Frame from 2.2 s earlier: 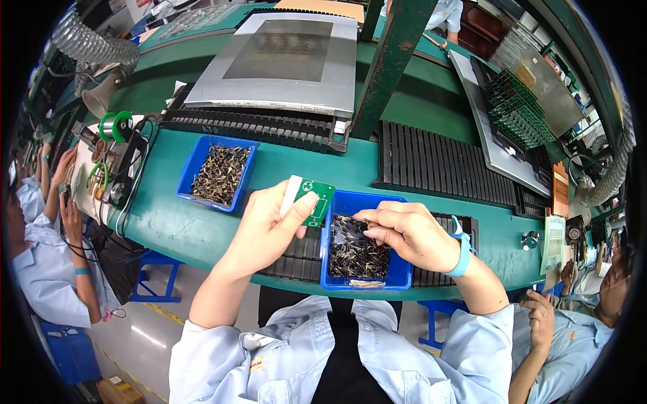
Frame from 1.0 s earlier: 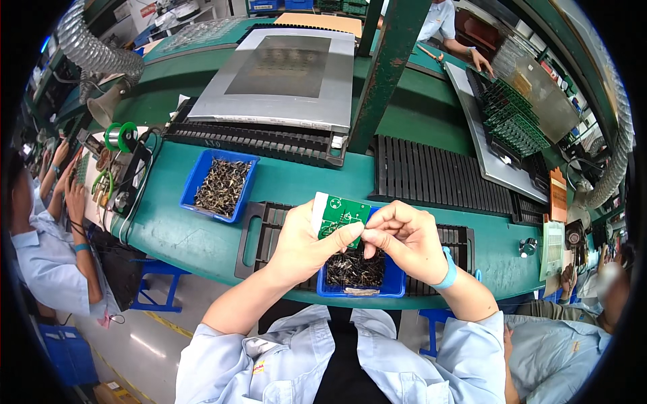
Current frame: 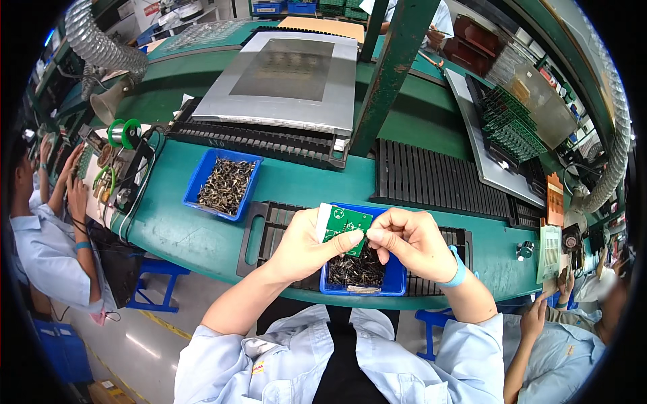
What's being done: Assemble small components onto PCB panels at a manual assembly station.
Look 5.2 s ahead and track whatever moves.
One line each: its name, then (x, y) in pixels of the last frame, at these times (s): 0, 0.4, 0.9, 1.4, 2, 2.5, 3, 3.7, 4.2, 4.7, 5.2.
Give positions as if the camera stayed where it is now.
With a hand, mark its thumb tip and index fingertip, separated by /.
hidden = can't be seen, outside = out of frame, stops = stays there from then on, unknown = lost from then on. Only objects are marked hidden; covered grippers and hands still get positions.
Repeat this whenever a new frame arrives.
small green circuit board with white edge: (345, 228) (342, 225) (341, 228) (310, 224) (214, 177) (248, 177) (327, 213) (345, 215) (341, 217) (337, 224) (285, 198)
left hand: (362, 233)/(355, 233) (358, 231)/(348, 235) (360, 239)/(353, 232) (319, 240)/(313, 227) (214, 186)/(204, 192) (253, 172)/(249, 185) (335, 210)/(330, 218) (353, 213)/(350, 219) (357, 226)/(351, 222) (354, 239)/(350, 224) (297, 212)/(292, 205)

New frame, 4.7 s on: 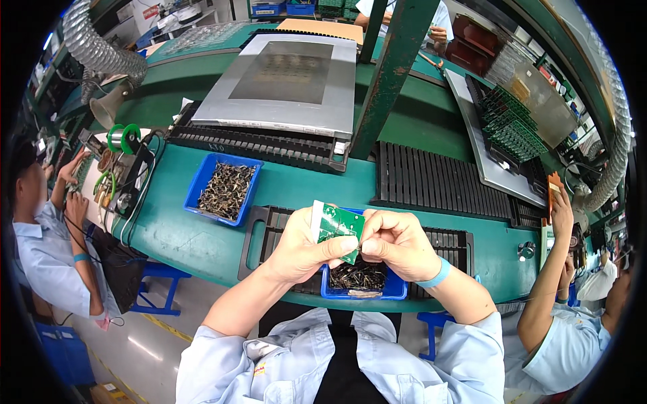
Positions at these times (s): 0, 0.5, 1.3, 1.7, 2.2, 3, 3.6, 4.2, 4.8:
small green circuit board with white edge: (338, 229) (285, 204) (211, 177) (312, 215) (348, 232) (343, 232) (338, 243) (214, 180) (307, 211)
left hand: (355, 245)/(351, 229) (298, 218)/(292, 210) (212, 184)/(207, 186) (310, 215)/(305, 221) (356, 236)/(350, 238) (360, 244)/(353, 238) (354, 260)/(345, 249) (212, 189)/(204, 190) (309, 211)/(306, 217)
right hand: (358, 248)/(366, 244) (349, 254)/(355, 250) (359, 261)/(359, 257) (361, 253)/(365, 254) (369, 255)/(375, 259) (366, 251)/(370, 254) (354, 257)/(357, 255) (349, 267)/(351, 261) (367, 242)/(365, 247)

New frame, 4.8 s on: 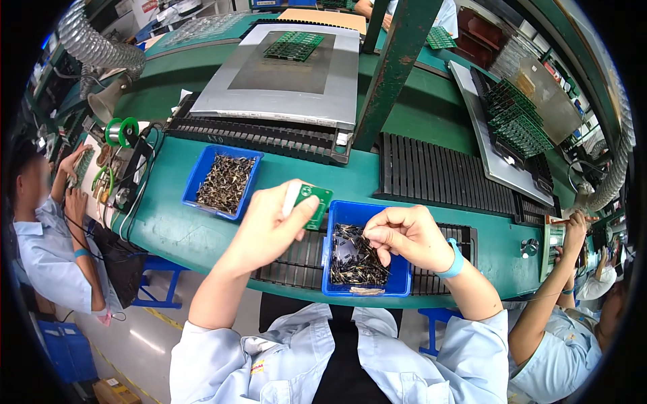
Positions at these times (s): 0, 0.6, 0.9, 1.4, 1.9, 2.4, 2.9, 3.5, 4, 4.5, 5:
small green circuit board with white edge: (308, 204) (346, 217) (349, 218) (348, 217) (348, 221) (327, 213) (196, 176) (385, 227) (347, 198) (221, 178) (431, 148)
blue parts bin with tape label: (368, 249) (368, 249) (368, 249) (368, 249) (368, 249) (368, 249) (368, 249) (368, 249) (329, 235) (235, 210) (450, 171)
small black leaded component: (364, 236) (369, 224) (370, 223) (369, 221) (372, 233) hidden hidden hidden hidden hidden hidden
left hand: (310, 204)/(307, 210) (351, 214)/(354, 215) (354, 212)/(356, 215) (360, 218)/(360, 214) (365, 232)/(363, 220) (337, 226)/(332, 215) (202, 173)/(197, 173) (331, 225)/(331, 192) (270, 220)/(269, 174) (183, 202)/(176, 163) (417, 151)/(410, 127)
right hand: (369, 237)/(367, 242) (380, 225)/(372, 223) (378, 221)/(375, 222) (378, 219)/(379, 225) (376, 227)/(378, 232) (378, 230)/(387, 229) (399, 239)/(407, 216) (425, 244)/(430, 226) (407, 298)/(416, 279) (449, 280)/(459, 270) (499, 180)/(507, 165)

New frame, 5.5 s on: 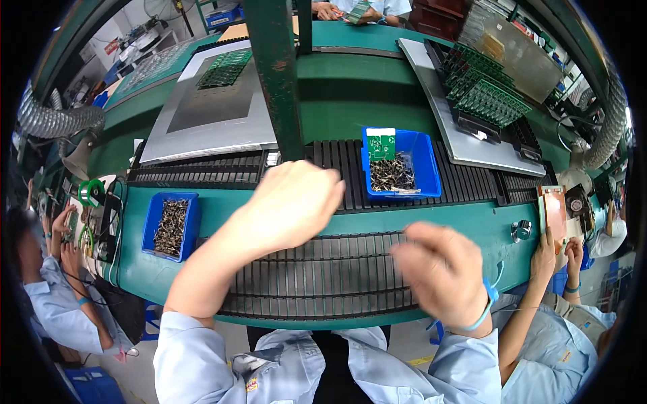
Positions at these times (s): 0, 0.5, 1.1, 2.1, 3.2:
green multi-strip PCB panel: (224, 69) (224, 69) (228, 79) (305, 278) (316, 278)
left hand: (329, 179)/(312, 184) (192, 97)/(194, 98) (224, 95)/(218, 90) (287, 298)/(282, 266) (298, 296)/(284, 262)
right hand: (401, 256)/(393, 241) (447, 234)/(440, 214) (337, 262)/(317, 239) (352, 282)/(348, 257) (359, 277)/(362, 255)

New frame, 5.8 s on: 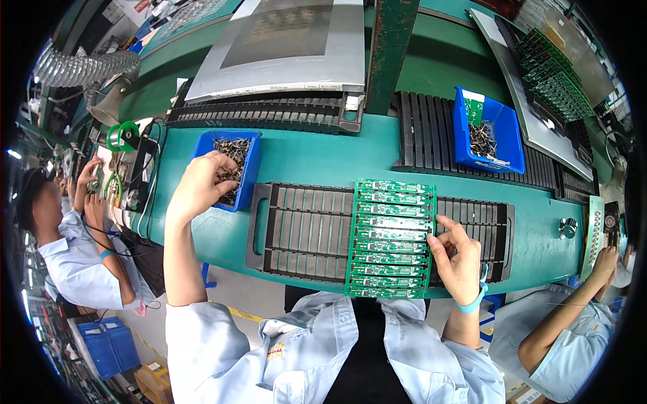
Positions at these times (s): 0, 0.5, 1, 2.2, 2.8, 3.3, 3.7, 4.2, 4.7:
handful of small leaded components: (224, 176) (221, 173) (216, 157) (206, 158) (376, 197) (363, 196) (358, 204) (359, 217) (357, 220)
left hand: (228, 184)/(229, 172) (221, 179)/(224, 173) (215, 153)/(218, 149) (203, 133)/(212, 143) (373, 163)/(393, 180) (360, 168)/(372, 177) (360, 177)/(375, 182) (361, 192)/(376, 197) (358, 195)/(379, 194)
right hand: (432, 241)/(437, 220) (432, 241)/(437, 220) (432, 241)/(437, 220) (433, 239)/(437, 220) (392, 190)/(395, 164) (380, 192)/(373, 179) (382, 197)/(374, 184) (378, 207)/(372, 194) (379, 206)/(373, 198)

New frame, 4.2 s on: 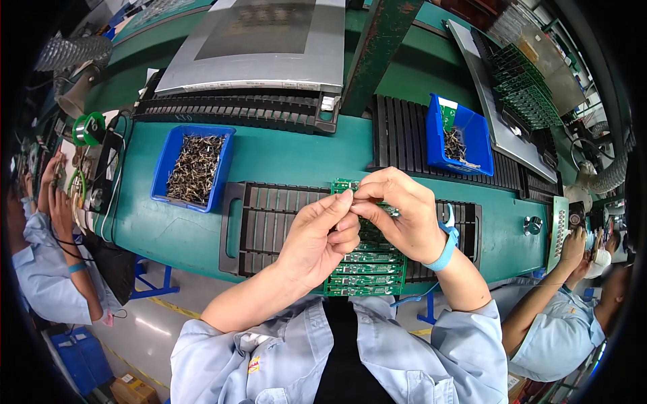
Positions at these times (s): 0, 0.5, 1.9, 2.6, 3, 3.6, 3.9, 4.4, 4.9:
handful of small leaded components: (340, 217) (337, 220) (320, 215) (318, 217) (320, 220) stops
left hand: (342, 193)/(356, 197) (339, 196)/(358, 194) (316, 198)/(326, 186) (314, 196)/(330, 187) (316, 194)/(330, 194) (316, 194)/(329, 200) (316, 193)/(331, 199) (314, 191)/(331, 192) (317, 192)/(336, 188)
right hand: (358, 207)/(354, 194) (359, 206)/(355, 198) (379, 188)/(381, 187) (380, 191)/(384, 188) (380, 191)/(382, 190) (381, 191)/(383, 190) (382, 191)/(382, 190) (381, 190)/(381, 190) (379, 195)/(375, 188)

